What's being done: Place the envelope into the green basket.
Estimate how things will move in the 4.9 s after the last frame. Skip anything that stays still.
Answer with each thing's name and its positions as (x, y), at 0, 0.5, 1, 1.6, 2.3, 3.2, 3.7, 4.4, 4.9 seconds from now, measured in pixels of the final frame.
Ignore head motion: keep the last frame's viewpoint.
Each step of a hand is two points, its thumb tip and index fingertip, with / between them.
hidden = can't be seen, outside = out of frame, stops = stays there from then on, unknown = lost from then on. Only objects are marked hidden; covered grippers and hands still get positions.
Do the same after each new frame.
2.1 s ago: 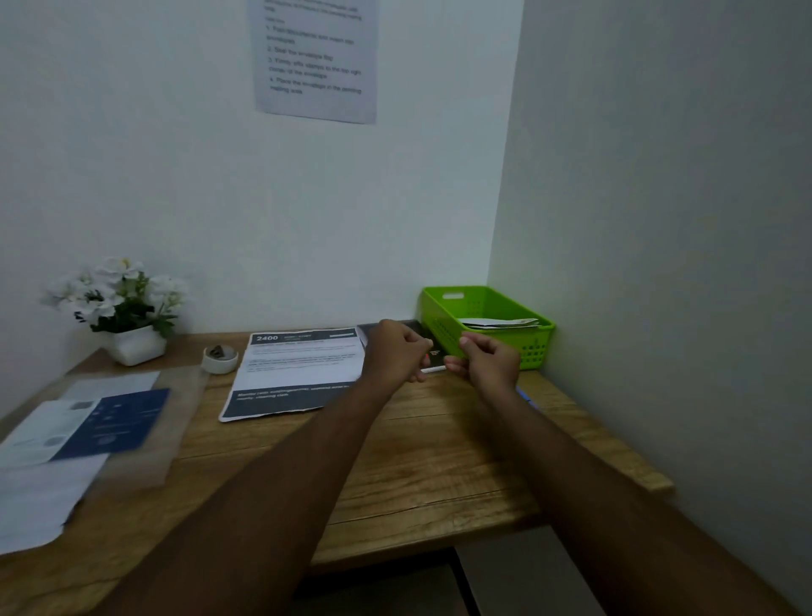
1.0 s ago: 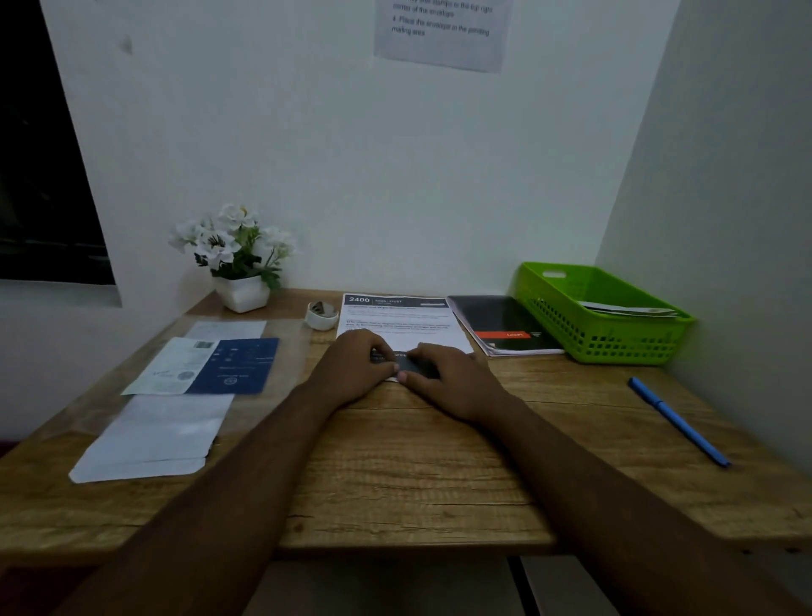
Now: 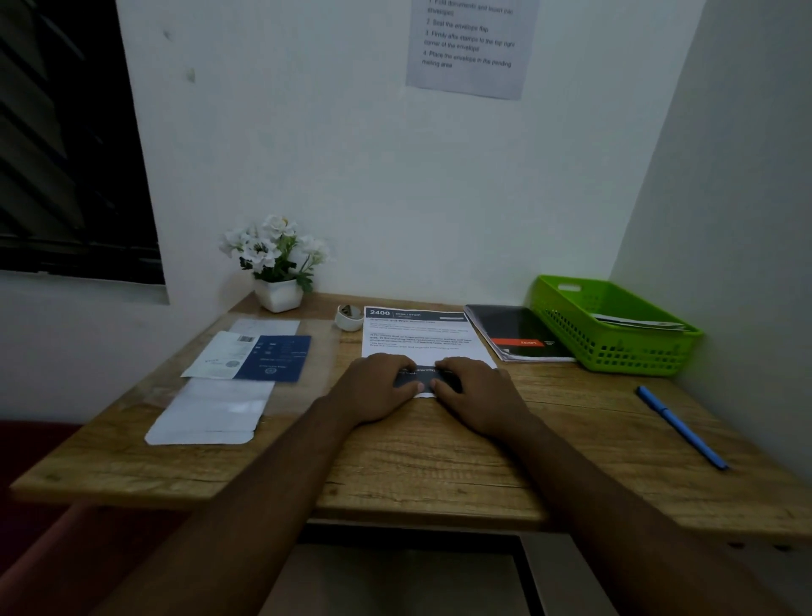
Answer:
printed paper sheet: (422, 347) (444, 397) (448, 403) (443, 412) (442, 408) (449, 424) stops
left hand: (424, 382)/(417, 363) (433, 473)/(438, 429) (396, 346)/(385, 349) (406, 360)/(377, 350) (394, 362)/(389, 343) (365, 352)/(382, 354) (398, 367)/(386, 357) (395, 376)/(385, 355) (397, 379)/(387, 355)
right hand: (431, 376)/(436, 358) (454, 460)/(450, 419) (475, 357)/(473, 362) (461, 363)/(469, 354) (475, 352)/(491, 327) (504, 360)/(478, 365) (495, 360)/(478, 365) (472, 368)/(474, 355) (471, 376)/(474, 355)

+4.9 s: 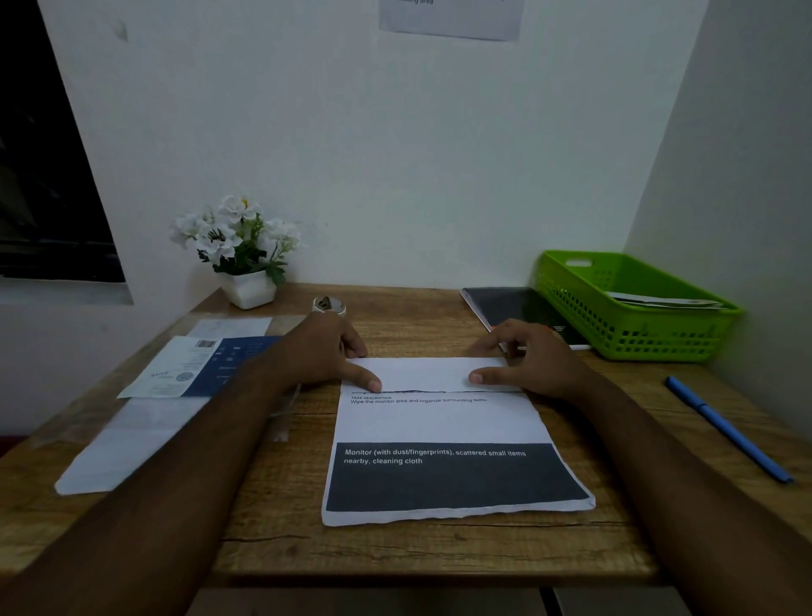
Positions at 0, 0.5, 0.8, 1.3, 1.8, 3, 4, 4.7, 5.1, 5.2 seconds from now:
printed paper sheet: (444, 431) (446, 430) (437, 401) (439, 407) (438, 412) (431, 389) (420, 404) (452, 417) (450, 425) (439, 436)
left hand: (382, 384)/(371, 354) (384, 389)/(377, 353) (383, 368)/(364, 348) (353, 371)/(368, 355) (381, 407)/(380, 374) (334, 367)/(358, 375) (413, 403)/(410, 382) (406, 422)/(396, 375) (387, 398)/(370, 373) (332, 387)/(316, 367)
right hand: (470, 378)/(473, 350) (470, 390)/(471, 328) (474, 377)/(487, 303) (496, 376)/(476, 368) (521, 368)/(474, 375) (483, 397)/(482, 382) (425, 423)/(415, 388) (481, 422)/(472, 393) (545, 382)/(521, 383) (501, 385)/(485, 385)

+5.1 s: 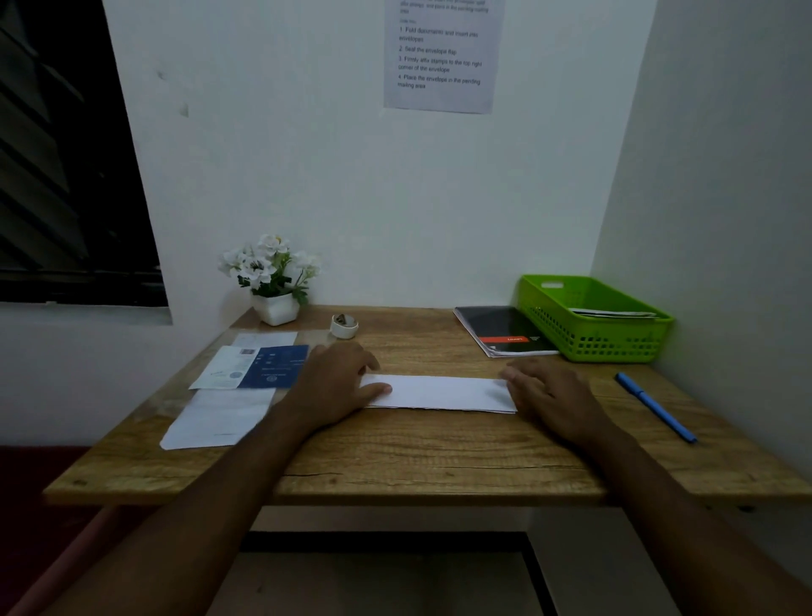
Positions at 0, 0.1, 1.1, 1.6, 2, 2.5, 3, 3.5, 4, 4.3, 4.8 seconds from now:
white envelope: (228, 404) (228, 404) (218, 405) (225, 394) (305, 348) (388, 344) (383, 356) (363, 368) (360, 365) (356, 364) (346, 364)
clear plastic sleeve with blue and white label: (250, 367) (250, 367) (254, 364) (258, 366) (234, 364) (237, 372) stops
left hand: (395, 385)/(381, 369) (355, 376)/(341, 362) (205, 386)/(210, 372) (198, 379)/(204, 367) (209, 394)/(224, 366) (329, 321)/(339, 315) (354, 316)/(360, 321) (439, 355)/(427, 335) (427, 335)/(414, 340) (422, 331)/(414, 339) (418, 330)/(415, 349)
right hand: (511, 369)/(497, 374) (478, 370)/(468, 374) (211, 434)/(233, 417) (241, 397)/(238, 396) (366, 321)/(347, 327) (485, 315)/(478, 303) (462, 355)/(469, 314) (455, 366)/(455, 340) (443, 360)/(447, 339) (437, 367)/(439, 340) (422, 393)/(425, 360)

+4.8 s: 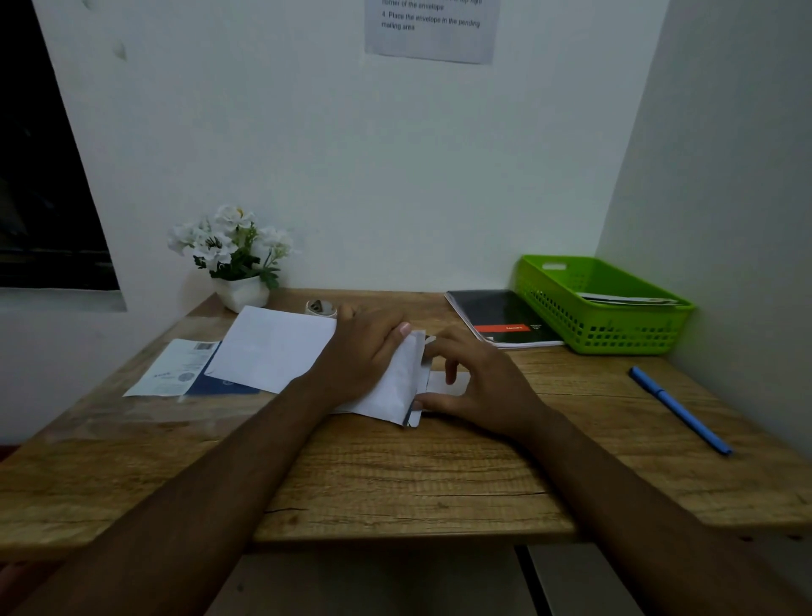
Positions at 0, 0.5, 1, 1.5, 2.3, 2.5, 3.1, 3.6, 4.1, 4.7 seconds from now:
printed paper sheet: (444, 384) (444, 384) (444, 384) (444, 384) (444, 384) (444, 384) (444, 384) (454, 372) (494, 307) (494, 317)
white envelope: (317, 362) (320, 361) (322, 365) (325, 362) (314, 359) (324, 350) (322, 342) (301, 321) (288, 323) (285, 328)
left hand: (405, 322)/(401, 343) (406, 326)/(396, 352) (409, 325)/(400, 350) (413, 315)/(425, 328) (425, 340)/(422, 307) (425, 411)/(427, 299) (412, 378)/(417, 290) (374, 355)/(378, 278) (361, 348)/(359, 275) (368, 353)/(361, 280)
right hand: (409, 398)/(413, 357) (401, 422)/(401, 364) (402, 389)/(419, 352) (419, 350)/(430, 331) (433, 354)/(422, 339) (449, 338)/(441, 330) (453, 343)/(453, 338) (491, 399)/(500, 381) (549, 337)/(548, 325) (549, 339)/(552, 324)

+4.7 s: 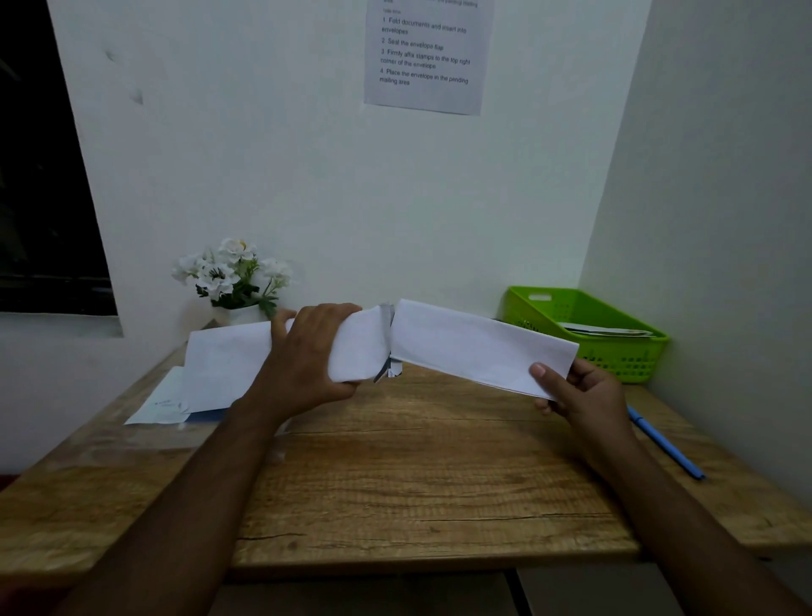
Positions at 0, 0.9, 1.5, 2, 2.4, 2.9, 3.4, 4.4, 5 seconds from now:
printed paper sheet: (482, 349) (471, 377) (459, 375) hidden hidden hidden hidden hidden hidden
white envelope: (285, 357) (304, 367) (319, 375) (338, 381) (342, 380) (350, 384) (349, 382) (434, 329) (448, 350)
left hand: (363, 381)/(359, 312) (385, 403)/(388, 326) (401, 410)/(405, 332) (421, 420)/(421, 337) (423, 419)/(422, 330) (434, 426)/(440, 336) (432, 416)/(436, 337) (433, 352)/(435, 327) (358, 325)/(367, 312)
right hand: (533, 369)/(536, 355) (518, 383)/(516, 369) (509, 378)/(506, 384) (449, 387)/(447, 389) (468, 355)/(463, 361) (452, 381)/(461, 362) (463, 374)/(463, 354) (429, 405)/(426, 351) (553, 347)/(552, 348)

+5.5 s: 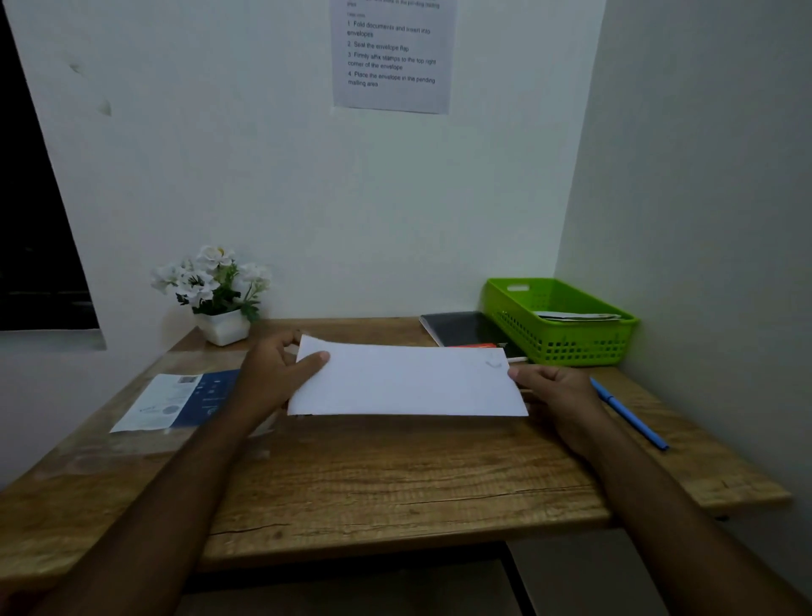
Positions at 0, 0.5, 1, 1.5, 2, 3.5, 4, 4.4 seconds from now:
white envelope: (406, 380) (418, 423) (416, 412) (417, 414) (410, 416) stops
roll of stamps: (296, 339) (296, 339) (296, 339) (296, 339) (296, 339) (312, 360) (313, 362) (314, 368)
left hand: (326, 351)/(318, 343) (343, 399)/(318, 404) (362, 430)/(351, 401) (347, 399)/(336, 400) (300, 364)/(293, 372) (304, 360)/(314, 340) (309, 362)/(318, 369) (316, 360)/(317, 376)
right hand: (509, 373)/(505, 374) (513, 403)/(509, 396) (508, 394)/(504, 386) (501, 386)/(494, 383) (320, 352)/(317, 350) (341, 361)/(345, 345) (327, 373)/(322, 354) (333, 362)/(327, 356)

